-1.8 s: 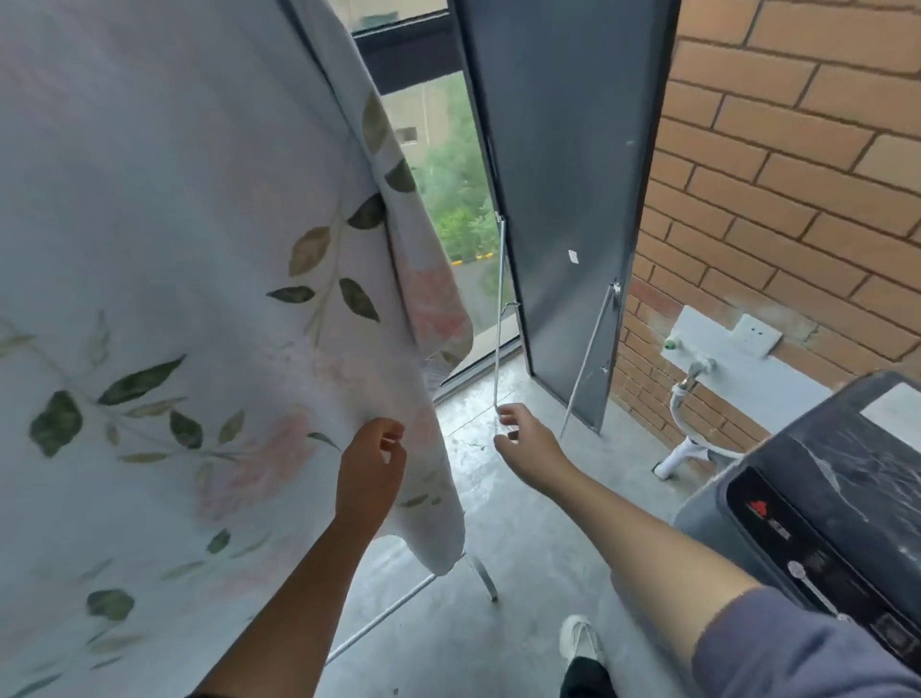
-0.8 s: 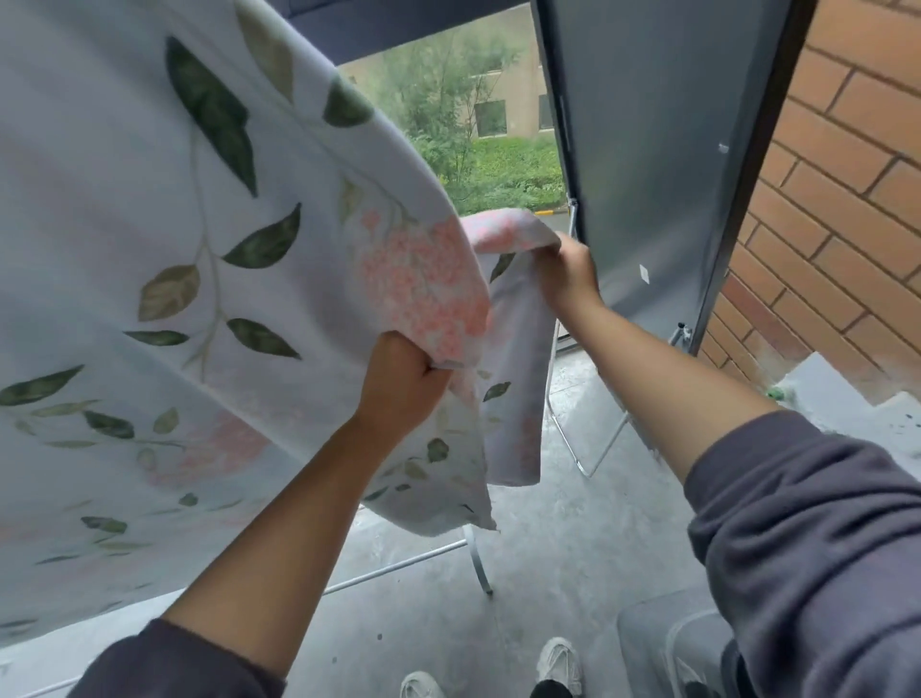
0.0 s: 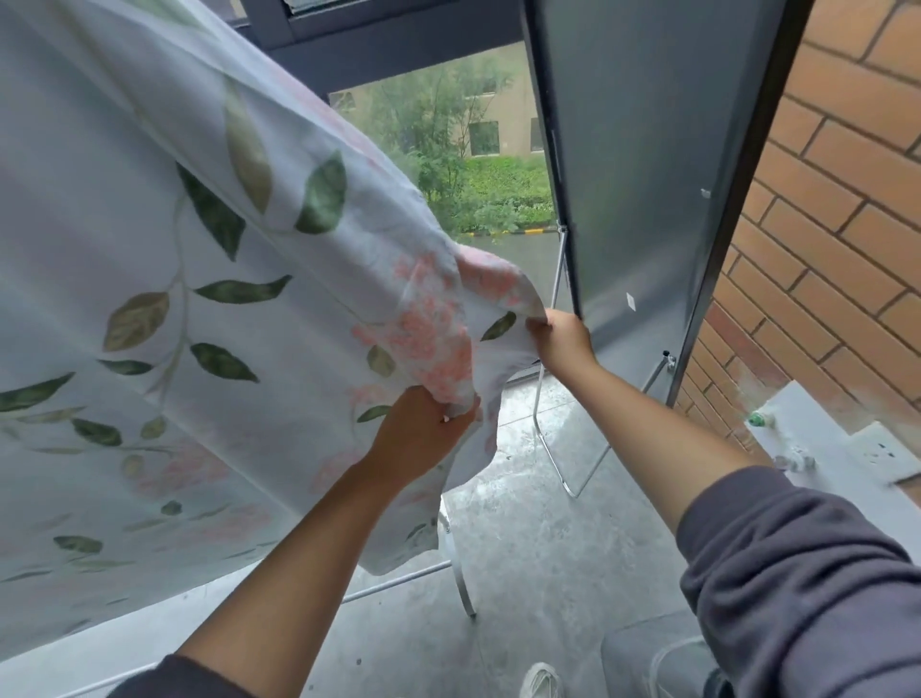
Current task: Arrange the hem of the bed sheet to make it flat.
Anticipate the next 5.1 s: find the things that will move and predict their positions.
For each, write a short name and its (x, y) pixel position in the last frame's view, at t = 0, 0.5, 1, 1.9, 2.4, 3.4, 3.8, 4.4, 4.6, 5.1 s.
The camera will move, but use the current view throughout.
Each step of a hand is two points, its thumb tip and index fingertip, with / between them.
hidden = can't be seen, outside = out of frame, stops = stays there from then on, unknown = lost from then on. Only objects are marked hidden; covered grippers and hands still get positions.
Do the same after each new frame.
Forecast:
white floral bed sheet: (230, 331) (177, 350) (229, 297) (229, 297) (229, 297) outside outside outside outside outside
left hand: (481, 394)/(458, 423) (442, 468)/(434, 423) (154, 686)/(158, 647) outside outside outside outside outside outside outside
right hand: (530, 316)/(536, 341) (481, 389)/(473, 381) (286, 595)/(285, 553) outside outside outside outside outside outside outside

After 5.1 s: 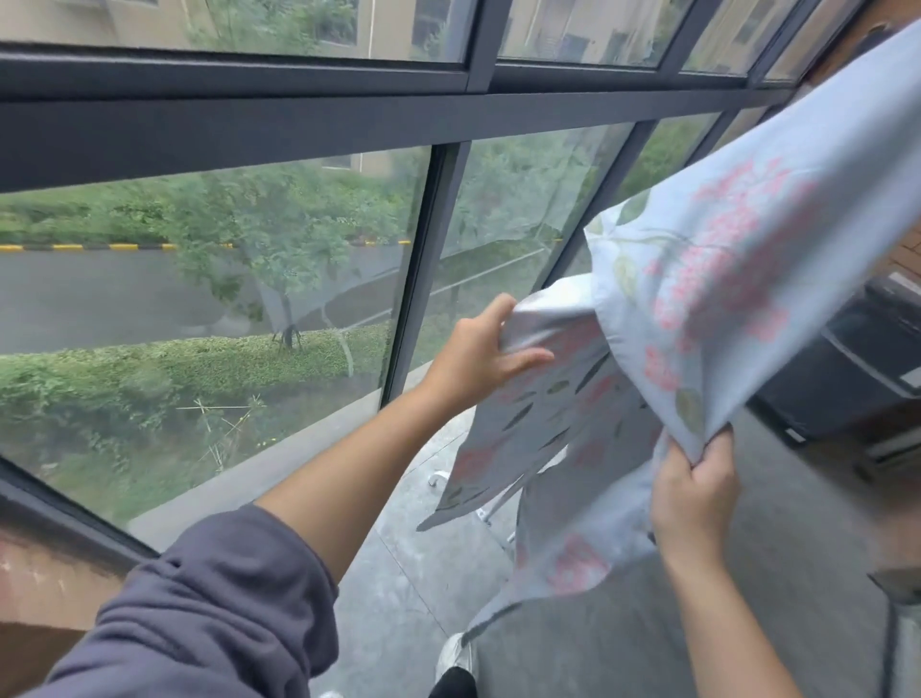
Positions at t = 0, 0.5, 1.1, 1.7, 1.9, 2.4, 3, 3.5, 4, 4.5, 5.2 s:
white floral bed sheet: (691, 317) (690, 319) (743, 260) (755, 254) (737, 236) (764, 220) (854, 197) (874, 205) (881, 213) outside outside
left hand: (549, 349)/(508, 336) (499, 389)/(487, 401) (636, 339)/(604, 279) (666, 178)/(707, 144) (661, 36)/outside outside outside outside outside outside outside
right hand: (677, 435)/(682, 416) (672, 440)/(715, 398) (776, 280)/(795, 250) (814, 221)/(853, 217) (834, 150)/(839, 176) outside/(724, 0) outside outside (777, 42)/(756, 99) outside outside

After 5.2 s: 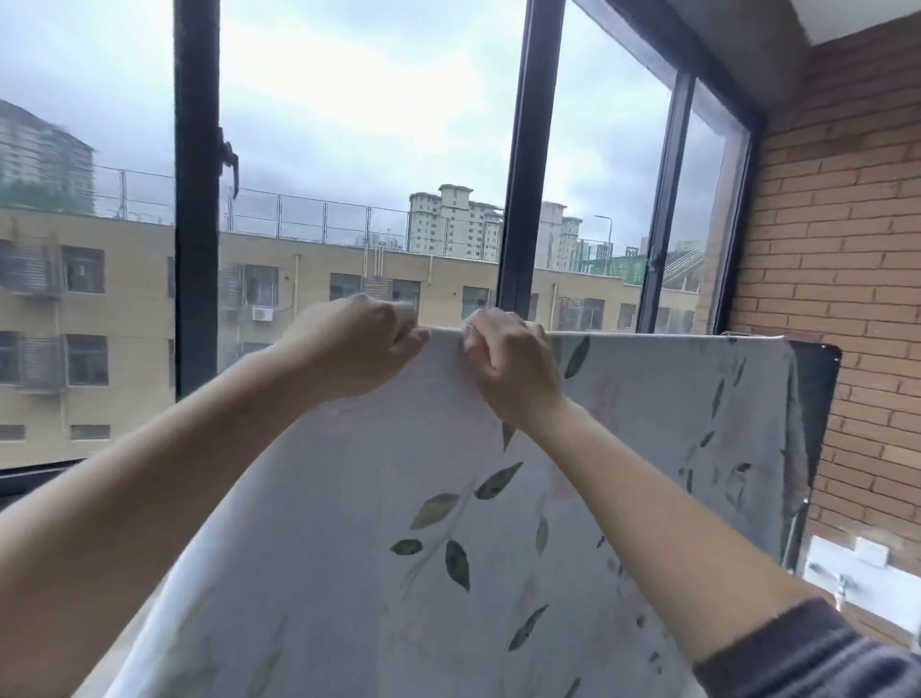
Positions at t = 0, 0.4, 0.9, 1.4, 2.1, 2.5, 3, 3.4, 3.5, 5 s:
white floral bed sheet: (489, 511) (585, 456) (691, 438) (710, 413) (764, 407) (764, 430) (663, 458) (706, 437) (663, 442) (696, 445)
left hand: (426, 319)/(401, 340) (547, 320)/(498, 341) (656, 324)/(612, 339) (722, 327)/(690, 340) (755, 329)/(734, 347) (738, 384)/(735, 359) (721, 507)/(701, 490) (742, 445)/(736, 421) (726, 483)/(708, 473) (775, 491)/(763, 484)
right hand: (470, 323)/(468, 348) (583, 317)/(598, 347) (684, 327)/(683, 346) (734, 327)/(733, 347) (774, 331)/(766, 345) (758, 391)/(753, 370) (748, 498)/(727, 480) (760, 443)/(749, 421) (762, 485)/(747, 480) (790, 478)/(784, 458)

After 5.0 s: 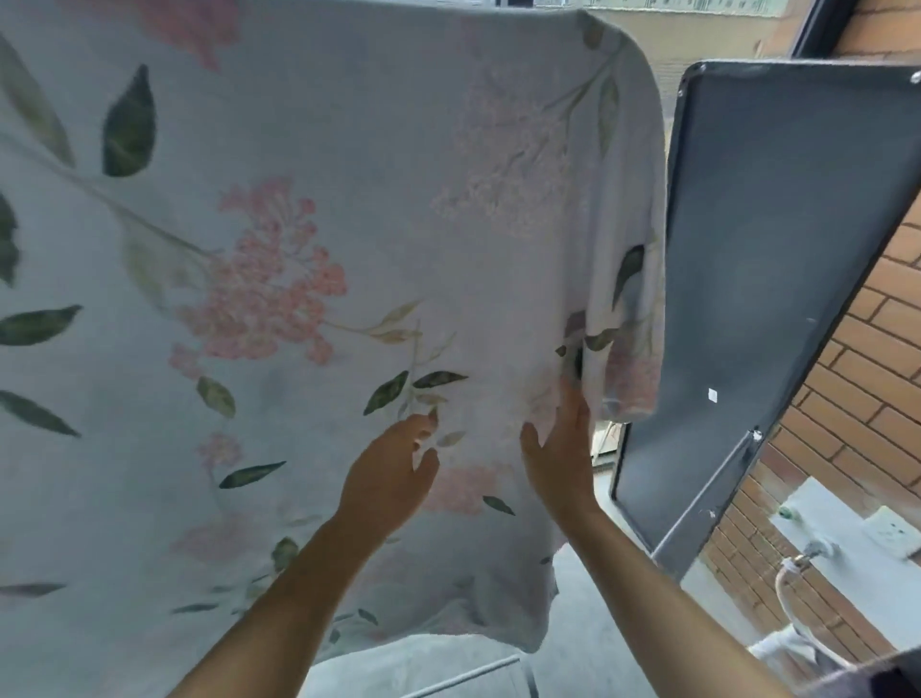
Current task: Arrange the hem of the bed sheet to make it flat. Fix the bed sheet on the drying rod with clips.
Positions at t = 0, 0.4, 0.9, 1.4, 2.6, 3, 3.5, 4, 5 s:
white floral bed sheet: (324, 324) (210, 333) (210, 333) (210, 333) outside outside outside outside outside
left hand: (433, 446)/(436, 424) (19, 658)/(39, 617) outside unknown
right hand: (530, 423)/(564, 378) (169, 571)/(178, 527) outside outside outside unknown

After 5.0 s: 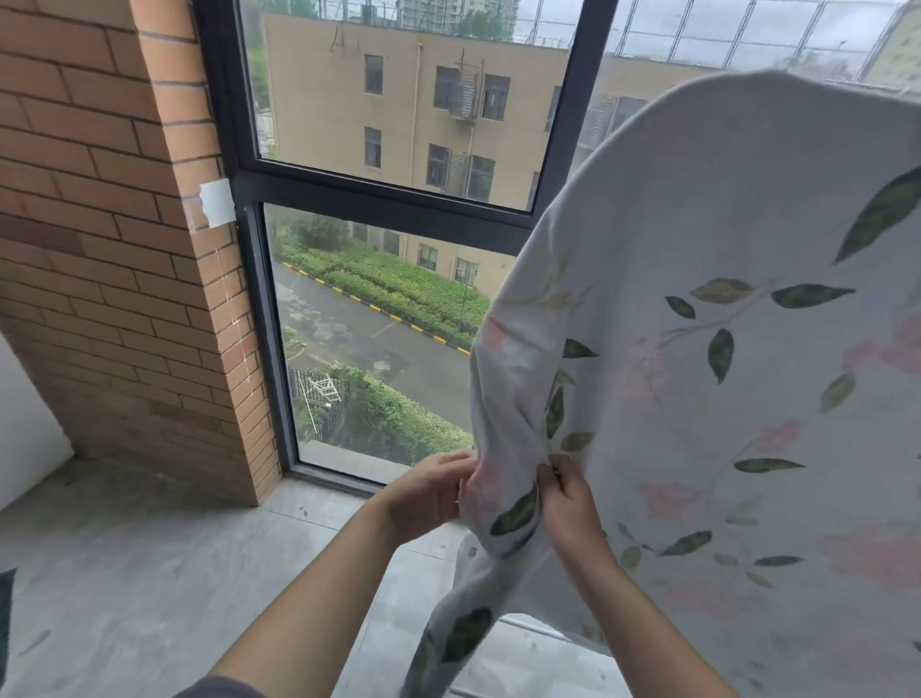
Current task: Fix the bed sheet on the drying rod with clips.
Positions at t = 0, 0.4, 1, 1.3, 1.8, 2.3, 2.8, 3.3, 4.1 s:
white floral bed sheet: (698, 396) (726, 398) (793, 401) (772, 390) (742, 383) (718, 381) (691, 370) (734, 365) (735, 373)
large light blue plastic clip: hidden (509, 346) (509, 346) (509, 346) (509, 346) (509, 346) (509, 346) (509, 346) (490, 335)
left hand: (488, 457)/(505, 467) (509, 408)/(528, 389) (479, 336)/(480, 325) (480, 225)/(469, 221) (445, 207)/(455, 216) (406, 195)/(408, 211) (386, 173)/(386, 197) (474, 325)/(471, 316) (466, 352)/(454, 332)
right hand: (541, 460)/(528, 460) (509, 471)/(536, 435) (560, 383)/(557, 384) (569, 337)/(545, 316) (614, 278)/(608, 304) (618, 301)/(622, 314) (594, 301)/(593, 319) (573, 312)/(582, 311) (626, 262)/(622, 244)

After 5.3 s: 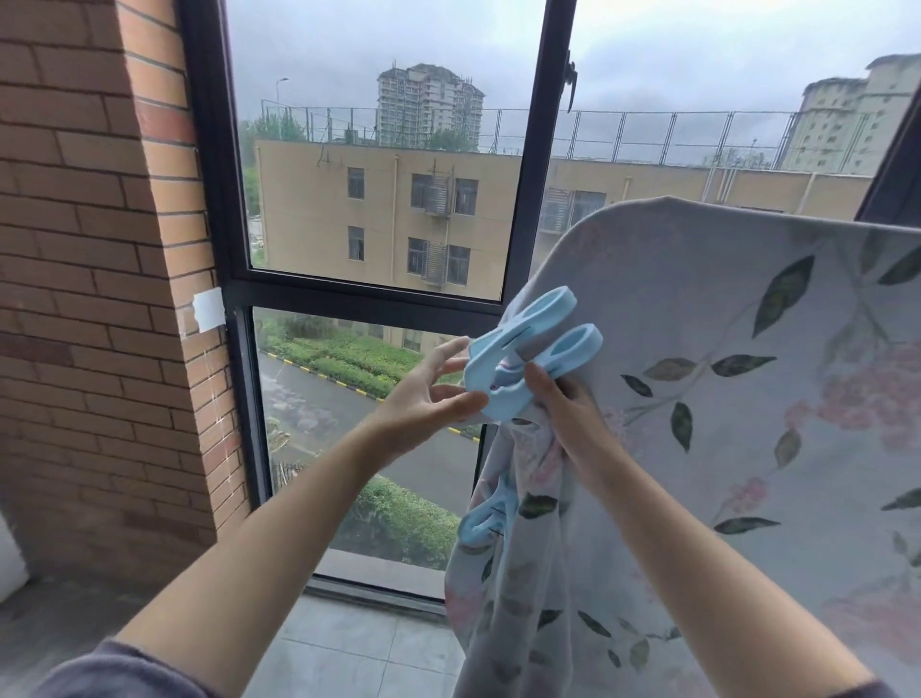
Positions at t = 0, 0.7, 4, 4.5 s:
white floral bed sheet: (698, 446) (698, 446) (563, 413) (584, 459)
large light blue plastic clip: (525, 355) (568, 395) (466, 316) hidden
large light blue plastic clip: (489, 518) (505, 509) (545, 318) hidden
left hand: (489, 398)/(473, 344) (527, 553)/(469, 494) (284, 153)/(262, 118) (296, 303)/(303, 280)
right hand: (523, 364)/(511, 365) (559, 404)/(553, 400) (489, 345)/(468, 322) unknown

